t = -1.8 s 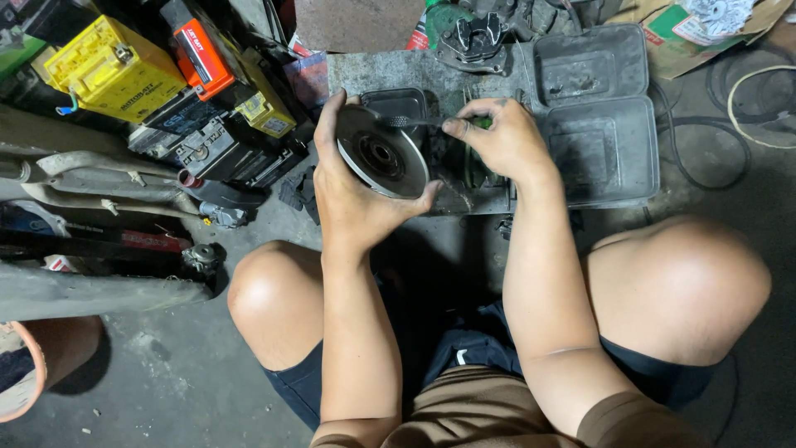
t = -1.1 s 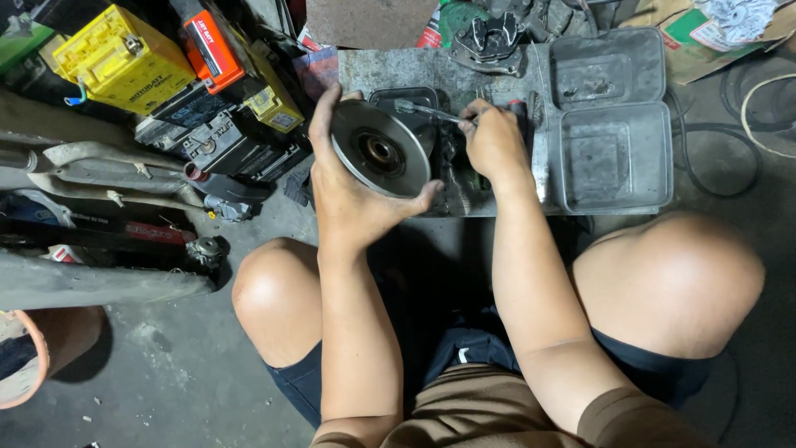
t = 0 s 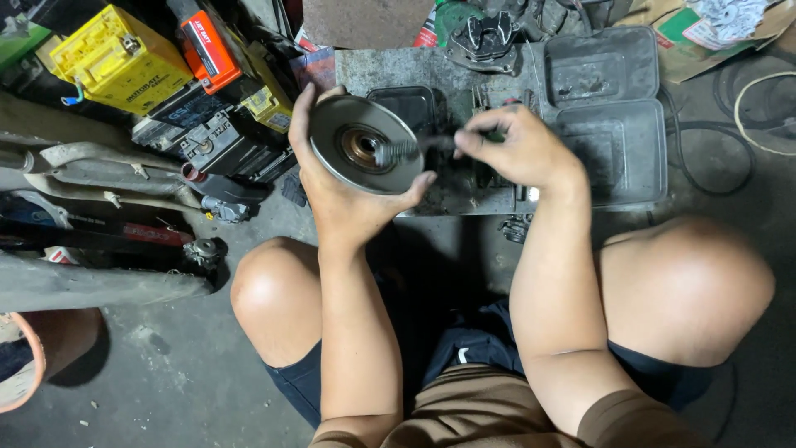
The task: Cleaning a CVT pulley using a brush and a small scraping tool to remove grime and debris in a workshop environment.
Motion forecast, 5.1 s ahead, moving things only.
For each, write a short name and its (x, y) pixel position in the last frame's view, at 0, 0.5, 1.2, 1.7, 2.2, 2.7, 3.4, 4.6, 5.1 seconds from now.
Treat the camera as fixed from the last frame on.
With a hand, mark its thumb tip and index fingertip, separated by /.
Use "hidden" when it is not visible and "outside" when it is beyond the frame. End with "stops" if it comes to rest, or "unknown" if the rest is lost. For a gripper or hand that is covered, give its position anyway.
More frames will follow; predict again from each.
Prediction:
round metal CVT pulley with shaft: (364, 146) (384, 155) (358, 142) (375, 150) (374, 153) (363, 152) (369, 154) (370, 151) (376, 153)
grimy toothbrush with green handle: (442, 143) (436, 116) (446, 154) (427, 158) (441, 145) (440, 152) (438, 138) (446, 142) (436, 147)
left hand: (427, 173)/(310, 93) (439, 192)/(338, 96) (420, 165)/(301, 90) (434, 187)/(325, 93) (433, 192)/(326, 91) (424, 182)/(307, 93) (429, 189)/(317, 93) (429, 185)/(320, 92) (437, 191)/(328, 94)
right hand: (461, 142)/(458, 148) (452, 121)/(459, 118) (465, 156)/(469, 168) (450, 162)/(449, 160) (456, 149)/(457, 142) (456, 154)/(457, 151) (457, 143)/(460, 133) (463, 145)/(462, 146) (458, 151)/(455, 157)

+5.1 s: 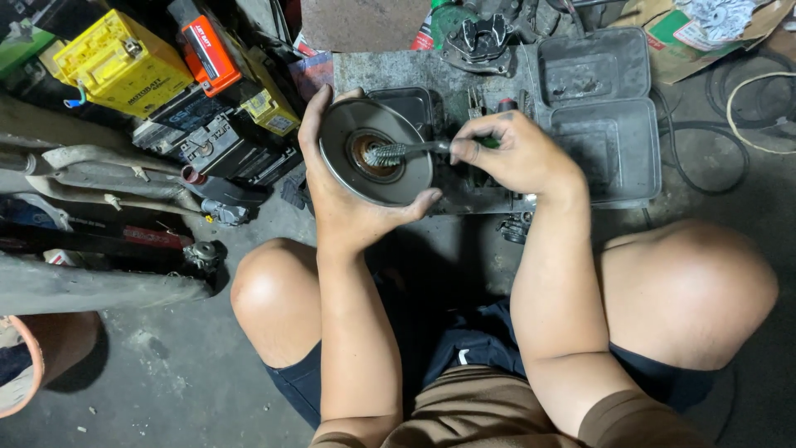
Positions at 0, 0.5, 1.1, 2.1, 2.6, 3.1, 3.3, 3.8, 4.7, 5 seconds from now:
grimy toothbrush with green handle: (434, 147) (437, 139) (447, 137) (447, 148) (436, 126) (438, 115) (438, 122) (434, 125) (434, 158) (441, 129)
left hand: (435, 189)/(326, 93) (434, 186)/(323, 94) (429, 189)/(321, 95) (418, 182)/(315, 96) (423, 180)/(326, 92) (426, 180)/(329, 93) (424, 179)/(325, 93) (424, 181)/(325, 95) (424, 173)/(311, 95) (427, 183)/(320, 95)
right hand: (455, 150)/(453, 157) (459, 146)/(455, 142) (466, 144)/(465, 139) (464, 152)/(465, 156) (446, 131)/(451, 131) (460, 125)/(458, 122) (455, 130)/(457, 125) (448, 132)/(448, 123) (444, 152)/(451, 170) (452, 129)/(463, 137)

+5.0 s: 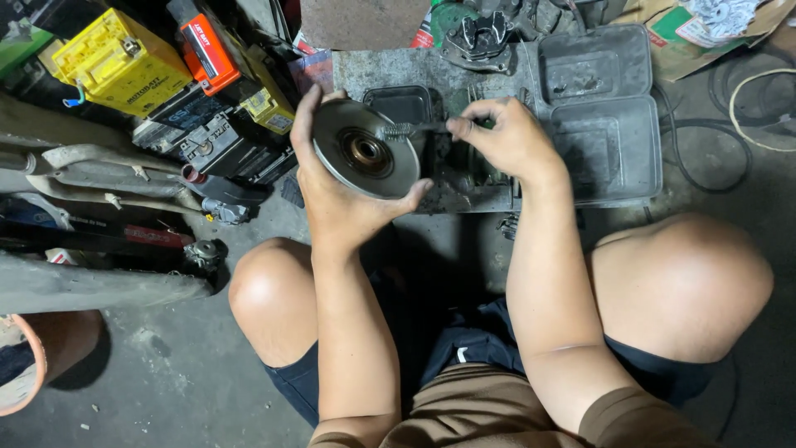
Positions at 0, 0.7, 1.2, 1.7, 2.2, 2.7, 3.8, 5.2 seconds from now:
round metal CVT pulley with shaft: (366, 151) (360, 146) (362, 143) (372, 147) (378, 149) (396, 159) (367, 147) (362, 150)
grimy toothbrush with green handle: (439, 127) (435, 136) (442, 157) (437, 175) (439, 178) (424, 127) (452, 137) (458, 156)
left hand: (423, 181)/(314, 94) (416, 172)/(307, 95) (415, 170)/(307, 95) (428, 185)/(321, 96) (441, 190)/(332, 96) (453, 204)/(344, 89) (421, 180)/(314, 93) (414, 180)/(312, 98)
right hand: (449, 127)/(461, 135) (446, 137)/(454, 151) (453, 153)/(462, 171) (448, 175)/(452, 178) (451, 177)/(455, 184) (432, 136)/(449, 132) (462, 140)/(475, 150) (472, 157)/(485, 169)

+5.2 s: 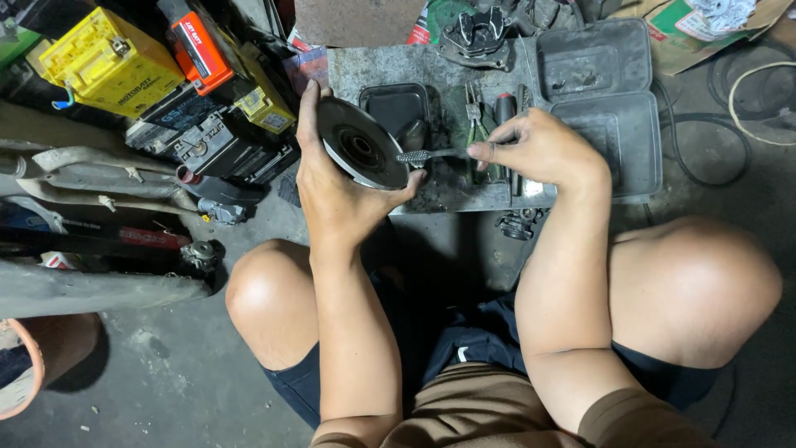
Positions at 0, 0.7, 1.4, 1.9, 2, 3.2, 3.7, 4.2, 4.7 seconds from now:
round metal CVT pulley with shaft: (362, 146) (372, 146) (380, 150) (361, 146) (364, 145) (367, 154) (362, 154) (374, 156) (386, 150)
grimy toothbrush with green handle: (459, 152) (449, 125) (435, 126) (439, 167) (435, 164) (456, 169) (475, 144) (459, 143) (444, 113)
left hand: (414, 177)/(311, 92) (425, 182)/(322, 89) (440, 189)/(324, 91) (433, 184)/(302, 90) (436, 188)/(305, 90) (436, 203)/(312, 86) (424, 201)/(304, 87) (433, 201)/(324, 89) (437, 193)/(337, 80)
right hand: (473, 153)/(486, 166) (459, 126)/(475, 115) (448, 124)/(456, 134) (455, 164)/(463, 178) (449, 161)/(459, 175) (472, 169)/(473, 162) (487, 146)/(486, 144) (472, 147)/(476, 146) (458, 114)/(470, 115)

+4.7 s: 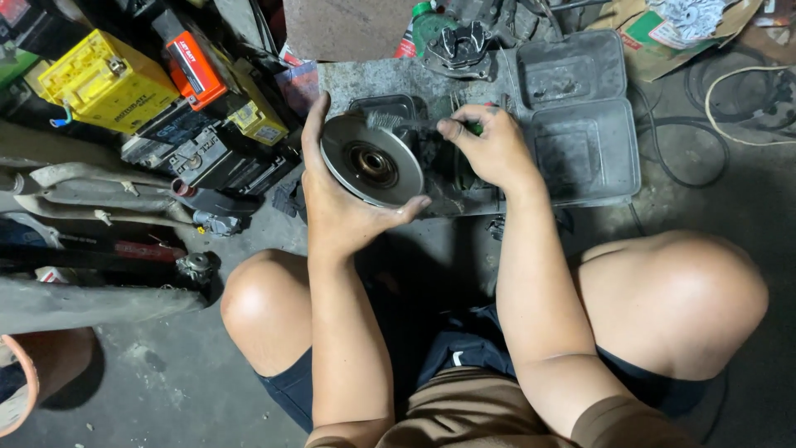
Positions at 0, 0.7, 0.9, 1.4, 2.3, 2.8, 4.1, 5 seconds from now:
round metal CVT pulley with shaft: (371, 162) (387, 167) (391, 170) (401, 171) (422, 164) (429, 149) (396, 144) (326, 142)
grimy toothbrush with green handle: (428, 126) (418, 89) (413, 96) (419, 96) (401, 108) (442, 66) (455, 72) (446, 69)
left hand: (421, 201)/(322, 99) (442, 211)/(340, 105) (447, 215)/(347, 109) (451, 213)/(369, 100) (449, 224)/(388, 100) (366, 129)/(357, 84) (435, 167)/(355, 143) (272, 153)/(293, 120)
right hand: (440, 126)/(452, 127) (434, 132)/(431, 127) (429, 139)/(429, 141) (422, 164)/(426, 128) (425, 175)/(427, 113) (455, 119)/(451, 103) (432, 151)/(406, 81) (443, 110)/(439, 103)

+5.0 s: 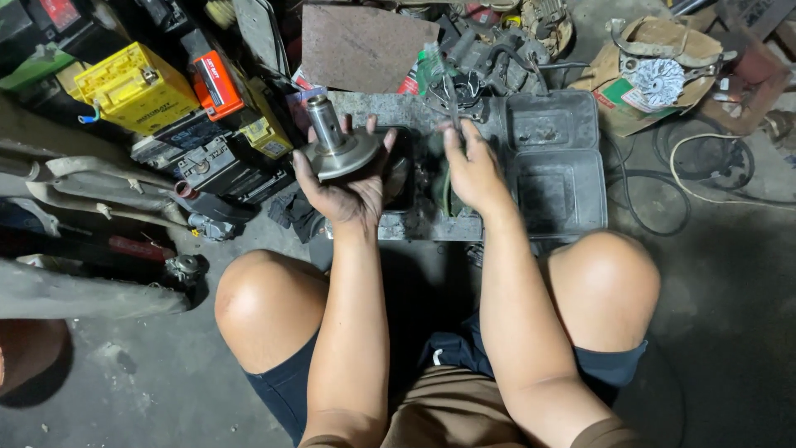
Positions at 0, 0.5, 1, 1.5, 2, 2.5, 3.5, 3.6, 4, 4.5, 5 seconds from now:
round metal CVT pulley with shaft: (340, 149) (338, 153) (337, 157) (329, 160) (325, 162) (332, 159) (362, 156) (363, 155) (350, 155) (350, 158) (356, 156)
grimy toothbrush with green handle: (450, 100) (425, 155) (433, 150) (400, 186) (414, 171) (422, 159) (383, 164) (384, 161) (399, 162) (420, 146) (420, 142)
left hand: (292, 152)/(312, 127) (273, 166)/(297, 122) (270, 180)/(290, 121) (270, 190)/(275, 144) (268, 188)/(277, 141) (267, 178)/(293, 120) (307, 169)/(317, 111) (319, 159)/(308, 115) (314, 159)/(302, 122) (322, 156)/(296, 124) (340, 154)/(305, 119)
right hand: (446, 133)/(441, 128) (435, 161)/(426, 157) (448, 157)/(447, 158) (425, 184)/(420, 194) (439, 176)/(436, 181) (440, 164)/(439, 169) (405, 173)/(405, 171) (408, 170)/(406, 172) (427, 171)/(424, 172) (443, 160)/(439, 161) (441, 162)/(438, 160)

